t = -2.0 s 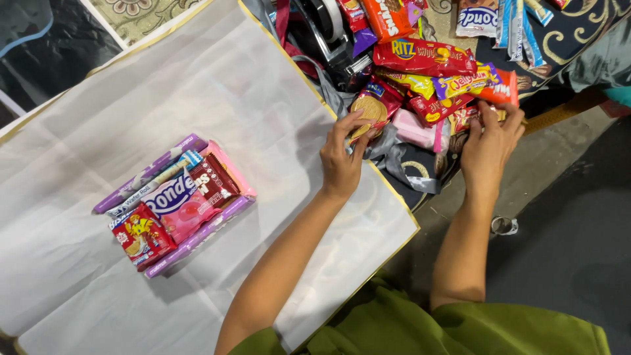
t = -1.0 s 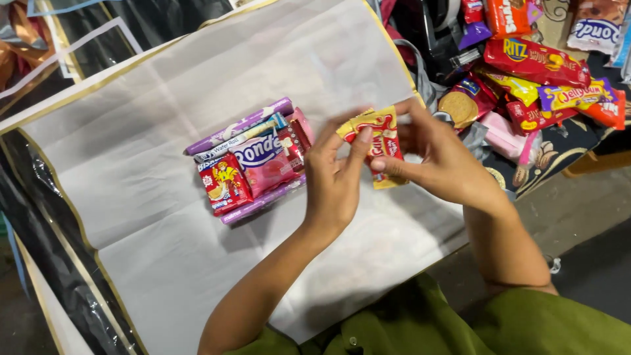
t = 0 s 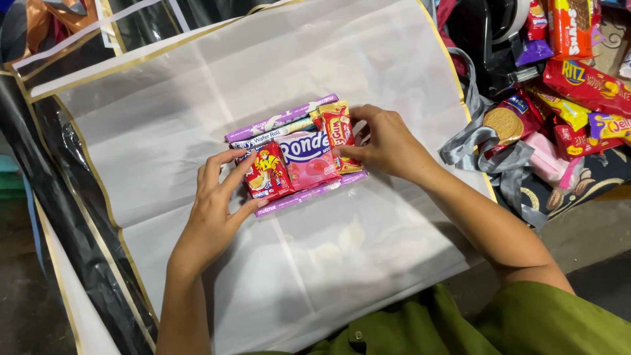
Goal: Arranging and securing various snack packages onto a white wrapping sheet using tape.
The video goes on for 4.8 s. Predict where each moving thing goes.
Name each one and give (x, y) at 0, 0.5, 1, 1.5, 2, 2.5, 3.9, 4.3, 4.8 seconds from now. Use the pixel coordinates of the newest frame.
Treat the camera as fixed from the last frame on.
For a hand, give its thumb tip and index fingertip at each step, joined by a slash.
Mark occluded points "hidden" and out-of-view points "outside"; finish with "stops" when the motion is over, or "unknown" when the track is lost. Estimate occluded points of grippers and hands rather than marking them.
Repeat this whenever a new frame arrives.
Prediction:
red and yellow Jelly Gum packet: (340, 136) (341, 134) (334, 136) (333, 132) (334, 134) (334, 134) (529, 130) (569, 127) (551, 135)
red Ritz cracker pack: (588, 86) (588, 86) (588, 86) (588, 86) (588, 86) (588, 86) (588, 86) (588, 86) (606, 70)
left hand: (263, 198)/(256, 155) (300, 180)/(300, 149) (299, 173)/(297, 147) (300, 174)/(298, 147) (306, 178)/(305, 150) (305, 177)/(304, 148) (463, 181)/(482, 142) (534, 157)/(546, 119) (525, 157)/(555, 120)
right hand: (332, 154)/(336, 124) (341, 126)/(339, 108) (332, 136)/(343, 119) (330, 148)/(343, 122) (340, 160)/(339, 109) (339, 162)/(339, 109) (525, 139)/(563, 113) (605, 118)/(627, 98) outside

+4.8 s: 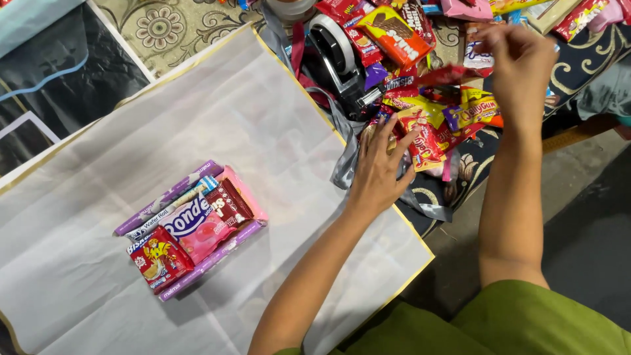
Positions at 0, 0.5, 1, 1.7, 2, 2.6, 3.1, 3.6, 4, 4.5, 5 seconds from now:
red Ritz cracker pack: (442, 76) (456, 94) stops
lime green snack packet: hidden hidden (475, 34) (274, 177) (232, 214) (230, 201) (225, 213) (224, 209) stops
left hand: (413, 164)/(419, 128) (425, 169)/(417, 124) (430, 171)/(417, 125) (268, 193)/(264, 167) (210, 236)/(209, 216) (174, 257)/(159, 233) (175, 255)/(160, 232) (206, 248)/(203, 223) (207, 247)/(203, 224) (207, 248)/(197, 221) (168, 283)/(139, 242)
right hand: (493, 31)/(477, 39) (426, 65)/(429, 57) (501, 28)/(510, 29) (282, 227)/(255, 160) (248, 243)/(212, 187) (246, 223)/(212, 179) (241, 237)/(206, 191) (235, 241)/(201, 192) stops

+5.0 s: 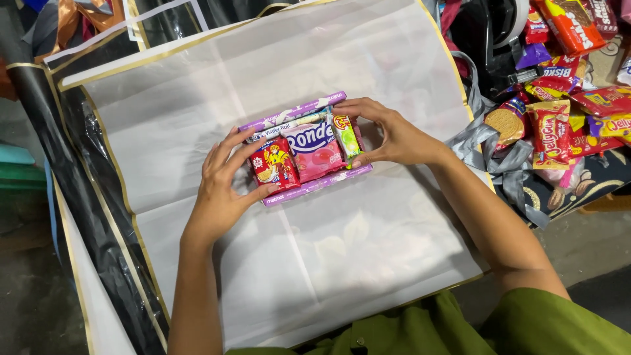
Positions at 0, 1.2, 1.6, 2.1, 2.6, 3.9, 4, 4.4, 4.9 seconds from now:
blue and white wafer roll packet: hidden hidden hidden hidden hidden hidden outside (292, 124) (286, 122)
left hand: (278, 188)/(265, 141) (317, 179)/(322, 159) (317, 178)/(322, 159) (322, 179)/(329, 156) (394, 210)/(410, 190) (492, 196)/(511, 185) (490, 215)/(503, 199) (230, 170)/(226, 140) (247, 166)/(250, 140)
right hand: (351, 169)/(334, 110) (349, 166)/(336, 114) (352, 165)/(339, 110) (354, 167)/(340, 109) (372, 146)/(367, 115) unknown

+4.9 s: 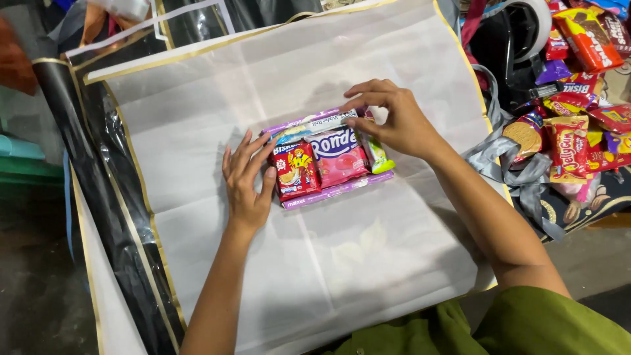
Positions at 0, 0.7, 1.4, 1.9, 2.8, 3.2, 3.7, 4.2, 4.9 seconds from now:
strip of clear tape: hidden hidden hidden hidden hidden (562, 120) (574, 186) (564, 190) (409, 164)
left hand: (273, 168)/(275, 142) (272, 165)/(278, 148) (279, 170)/(277, 145) (305, 190)/(304, 169) (537, 108)/(542, 99) (529, 101)/(532, 104) (558, 96)/(546, 116) (526, 118)/(527, 122) (299, 137)/(285, 131)
right hand: (349, 120)/(341, 109) (372, 129)/(369, 113) (369, 150)/(368, 117) (367, 160)/(365, 127) (546, 64)/(534, 83) (591, 138)/(583, 159) (613, 261)/(601, 267) (607, 261)/(593, 272) (505, 190)/(502, 138)

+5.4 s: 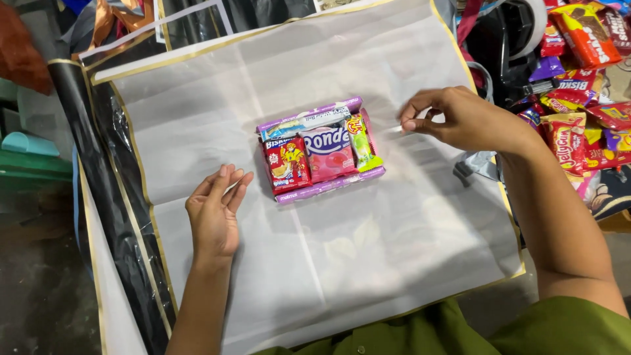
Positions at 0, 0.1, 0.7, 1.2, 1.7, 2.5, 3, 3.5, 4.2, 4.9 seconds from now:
left hand: (225, 170)/(231, 169) (226, 170)/(232, 168) (236, 168)/(242, 167) (234, 165)/(239, 164) (234, 164)/(237, 164) (250, 166)/(249, 166) (260, 169)/(256, 167) (249, 167)/(247, 163) (256, 170)/(240, 168) (264, 173)/(265, 172)
right hand: (406, 126)/(406, 133) (404, 123)/(405, 132) (405, 119)/(414, 64) (401, 124)/(401, 83) (395, 127)/(391, 87) (377, 141)/(369, 113) (371, 142)/(364, 119) (371, 143)/(364, 122) (374, 142)/(366, 124) (369, 145)/(366, 131)

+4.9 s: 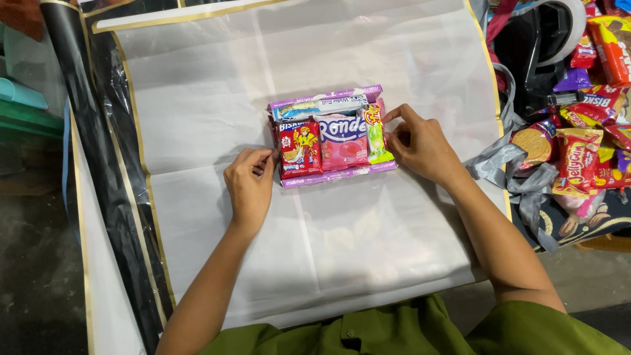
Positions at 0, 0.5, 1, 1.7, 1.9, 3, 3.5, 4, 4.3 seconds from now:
strip of clear tape: hidden hidden hidden hidden hidden hidden hidden (566, 75) (574, 85)
left hand: (273, 155)/(274, 154) (271, 156)/(275, 153) (272, 157)/(267, 150) (285, 168)/(264, 119) (290, 170)/(272, 121) (288, 170)/(277, 126) (389, 196)/(389, 153) (545, 119)/(559, 114) (542, 124)/(555, 112)
right hand: (386, 138)/(384, 124) (388, 139)/(388, 134) (397, 126)/(394, 119) (381, 132)/(367, 101) (378, 134)/(365, 103) (381, 136)/(366, 107) (562, 78)/(550, 71) (568, 75)/(561, 92) (586, 101)/(582, 122)

